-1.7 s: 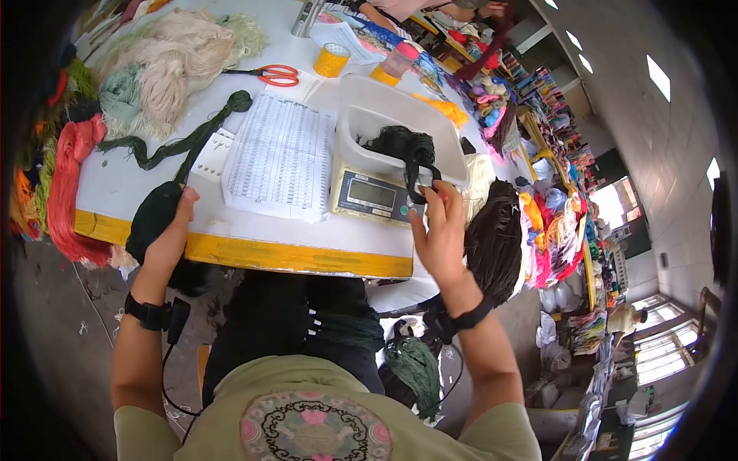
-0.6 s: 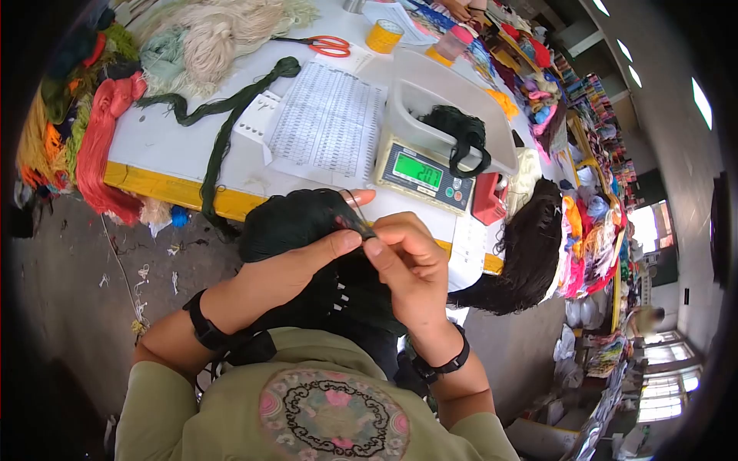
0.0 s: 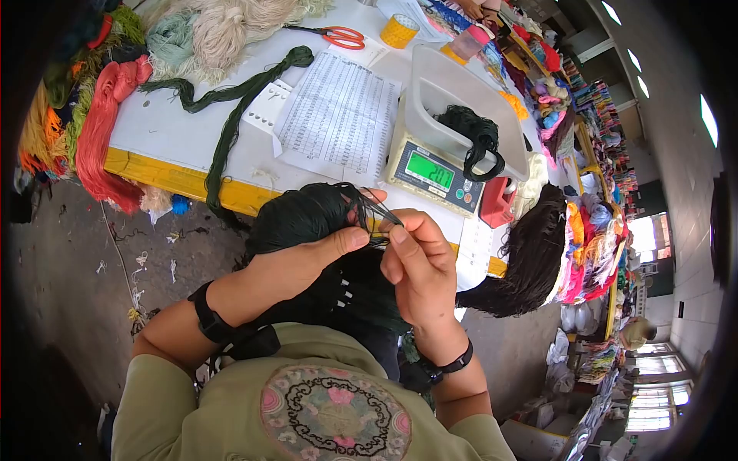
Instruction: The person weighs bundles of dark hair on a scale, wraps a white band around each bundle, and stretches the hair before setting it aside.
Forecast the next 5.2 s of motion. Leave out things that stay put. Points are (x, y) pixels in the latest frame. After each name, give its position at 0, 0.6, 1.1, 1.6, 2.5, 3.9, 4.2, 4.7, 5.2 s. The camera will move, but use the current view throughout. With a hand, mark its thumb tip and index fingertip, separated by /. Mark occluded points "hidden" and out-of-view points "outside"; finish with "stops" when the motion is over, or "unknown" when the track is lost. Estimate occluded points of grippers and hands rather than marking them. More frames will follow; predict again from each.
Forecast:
large dark green thread bundle: (300, 216) (212, 242) (213, 210) (370, 273) (372, 258) (344, 276) (351, 283) (294, 239) (97, 198)
small dark green thread bundle: (473, 131) (473, 131) (516, 173) (444, 323) (435, 287) (436, 303) (446, 311) (403, 317) (430, 341)
small white label band: hidden hidden hidden hidden (469, 252) (405, 307) (416, 297) (346, 284) (405, 333)
left hand: (365, 233)/(365, 224) (180, 292)/(290, 232) (203, 193)/(227, 221) (420, 340)/(456, 275) (415, 279)/(432, 255) (402, 304)/(389, 311) (413, 306)/(408, 315) (342, 276)/(348, 275) (65, 179)/(90, 172)
right hand: (399, 230)/(390, 227) (503, 207)/(497, 205) (584, 247)/(576, 236) (454, 343)/(458, 336) (472, 265)/(480, 254) (415, 306)/(421, 293) (413, 303)/(430, 290) (439, 336)/(440, 324) (571, 331)/(551, 342)

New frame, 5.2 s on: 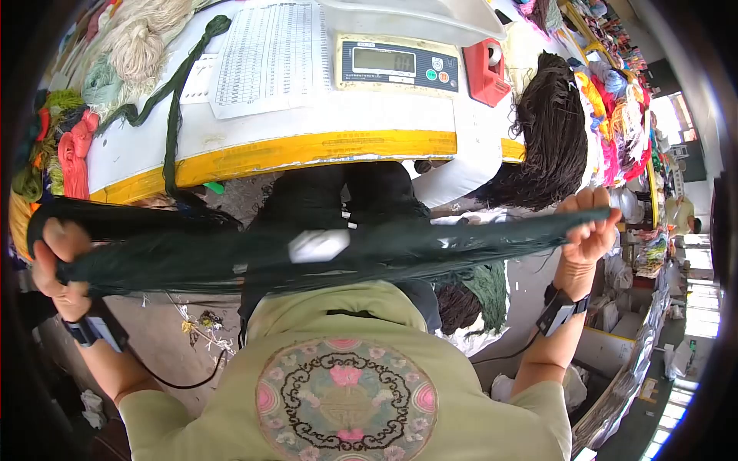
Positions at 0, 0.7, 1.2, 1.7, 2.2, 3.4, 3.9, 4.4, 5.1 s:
large dark green thread bundle: (75, 236) (94, 241) (187, 154) (189, 162) (86, 256) (127, 163) (131, 164) (131, 164) (92, 226)
small dark green thread bundle: hidden hidden hidden hidden (384, 237) outside outside outside (398, 82)
left hand: (47, 238)/(62, 221) (174, 268)/(208, 71) (271, 185)/(290, 114) (258, 189)/(294, 137) unknown
right hand: (618, 209)/(597, 229) (283, 239)/(266, 186) (297, 165)/(298, 164) (334, 141)/(320, 157) (505, 207)/(504, 222) unknown

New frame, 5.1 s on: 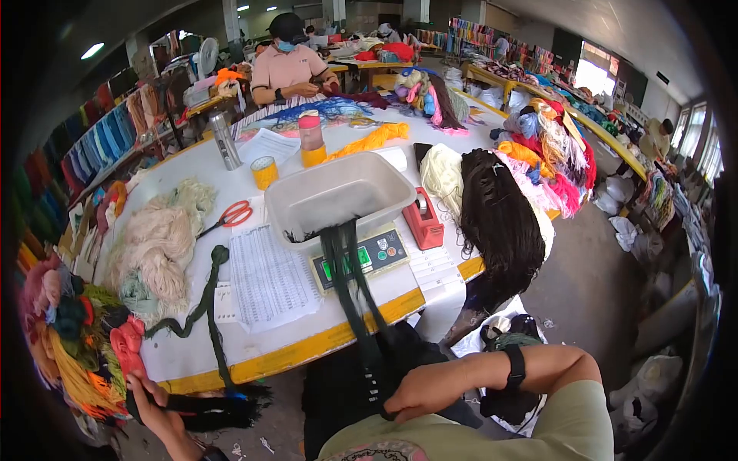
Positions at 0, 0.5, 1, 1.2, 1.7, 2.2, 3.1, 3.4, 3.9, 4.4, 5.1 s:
large dark green thread bundle: (173, 406) (261, 392) (242, 366) (249, 387) (308, 371) (322, 370) (322, 382) (317, 389) (317, 387) (308, 376) (300, 379)
small dark green thread bundle: (352, 288) (348, 322) (345, 330) (352, 327) (364, 326) (359, 320) (350, 317) (344, 318) (340, 324) (327, 332) (326, 329)
small white label band: hidden hidden hidden hidden hidden (456, 282) (363, 352) (361, 348) (370, 375) (355, 359) (353, 358)
left hand: (129, 375)/(140, 373) (297, 370)/(300, 340) (249, 352)/(278, 344) (235, 382)/(240, 312) (353, 362)/(357, 339) (366, 362)/(372, 345) (364, 374)/(349, 327) (360, 373)/(351, 335) (364, 374)/(360, 366) (352, 367)/(361, 370) (348, 364)/(341, 350)
right hand: (393, 413)/(396, 402) (302, 372)/(312, 372) (355, 358)/(352, 357) (385, 330)/(394, 324) (420, 317)/(424, 306) (456, 288)/(460, 277) (365, 366)/(355, 340) (363, 364)/(355, 338) (371, 372)/(362, 354) (363, 368)/(366, 358) (366, 365)/(363, 343)

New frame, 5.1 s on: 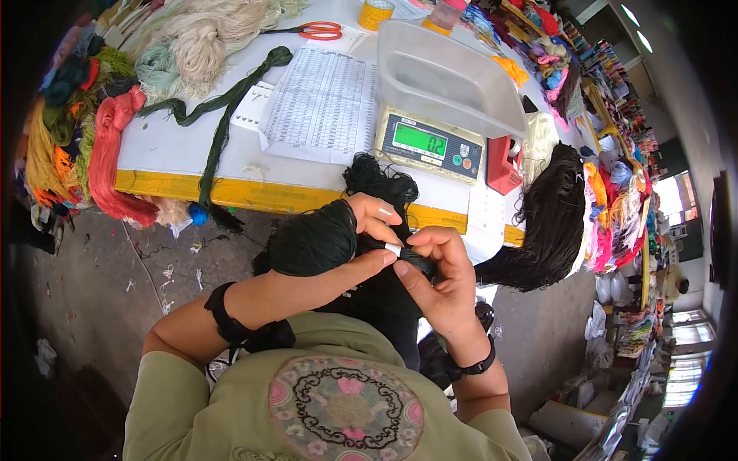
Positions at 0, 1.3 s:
large dark green thread bundle: (312, 240) (259, 240)
left hand: (387, 255)/(390, 232) (342, 383)/(374, 157)
right hand: (396, 265)/(413, 240) (321, 295)/(332, 257)

